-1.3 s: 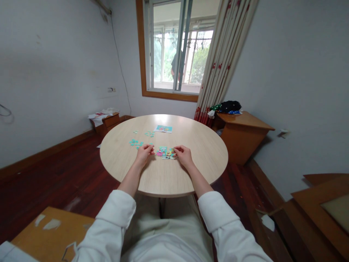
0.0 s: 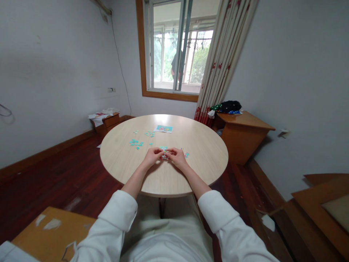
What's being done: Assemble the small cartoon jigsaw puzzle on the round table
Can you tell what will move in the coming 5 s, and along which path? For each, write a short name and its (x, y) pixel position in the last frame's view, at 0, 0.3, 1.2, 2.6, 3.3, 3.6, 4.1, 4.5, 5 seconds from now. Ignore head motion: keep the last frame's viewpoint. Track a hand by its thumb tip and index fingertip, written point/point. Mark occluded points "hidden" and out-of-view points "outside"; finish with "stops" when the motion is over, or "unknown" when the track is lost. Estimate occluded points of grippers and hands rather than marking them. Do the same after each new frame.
left hand: (166, 153)/(164, 154) (165, 151)/(162, 151) (160, 153)/(159, 154) (161, 155)/(159, 157) stops
right hand: (165, 154)/(166, 152) (166, 153)/(165, 149) (173, 150)/(171, 149) (171, 153)/(168, 153) (168, 156)/(166, 155) stops

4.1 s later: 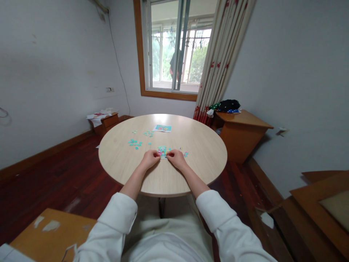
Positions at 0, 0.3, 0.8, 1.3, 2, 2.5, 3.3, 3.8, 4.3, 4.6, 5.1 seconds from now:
right hand: (168, 156)/(165, 156) (168, 156)/(166, 156) (168, 156)/(166, 156) (168, 156)/(166, 156) (169, 156)/(166, 155) (171, 150)/(169, 150) (180, 154)/(178, 153) (181, 154)/(180, 154) (183, 153)/(180, 154) (182, 154)/(180, 153) (184, 151)/(182, 151)

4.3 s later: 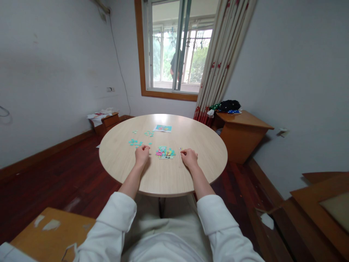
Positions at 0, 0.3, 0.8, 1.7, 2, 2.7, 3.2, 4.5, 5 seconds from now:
right hand: (182, 154)/(180, 154) (182, 154)/(180, 153) (184, 151)/(182, 151) (180, 149)/(182, 149) (181, 149)/(182, 147) (179, 149)/(180, 149) (179, 149)/(182, 148) (185, 144)/(185, 144) (186, 143)/(187, 143)

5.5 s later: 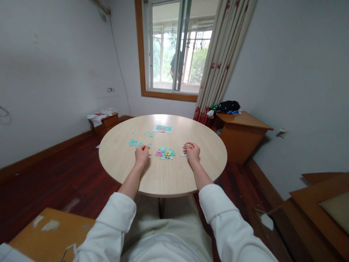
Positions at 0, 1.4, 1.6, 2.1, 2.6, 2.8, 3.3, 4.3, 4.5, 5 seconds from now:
pink and teal jigsaw piece: (185, 146) (162, 150) (162, 151) (161, 152) stops
left hand: (147, 148)/(150, 149) (160, 150)/(159, 151) (162, 153)/(161, 152) (160, 153)/(159, 153) (158, 156)/(157, 156) (158, 156)/(157, 157) (157, 157)/(156, 157) (157, 157)/(156, 158) (156, 155)/(154, 156) (153, 154)/(154, 155)
right hand: (186, 145)/(187, 143) (164, 151)/(161, 151) (163, 152)/(160, 152) (166, 153)/(161, 151) (165, 156)/(161, 155) stops

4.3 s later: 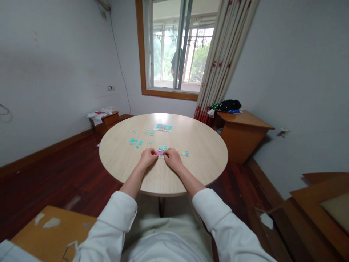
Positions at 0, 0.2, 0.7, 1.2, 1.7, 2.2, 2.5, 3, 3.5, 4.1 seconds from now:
left hand: (158, 156)/(156, 156) (156, 153)/(155, 155) (154, 153)/(154, 154) (153, 151)/(151, 152) stops

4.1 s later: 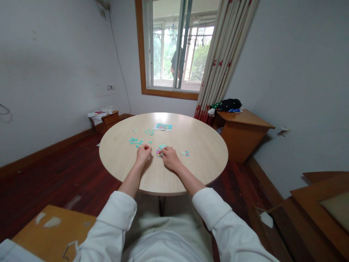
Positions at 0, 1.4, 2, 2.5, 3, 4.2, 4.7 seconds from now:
left hand: (150, 150)/(150, 151) (149, 150)/(150, 151) (150, 150)/(150, 151) (150, 150)/(150, 151) (150, 150)/(150, 151) (147, 148)/(148, 146) (131, 147)/(133, 146)
right hand: (164, 155)/(159, 154) (169, 152)/(162, 152) (169, 152)/(163, 152) (170, 152)/(164, 152) (173, 151)/(167, 151) (181, 148)/(176, 148) (180, 149)/(175, 148)

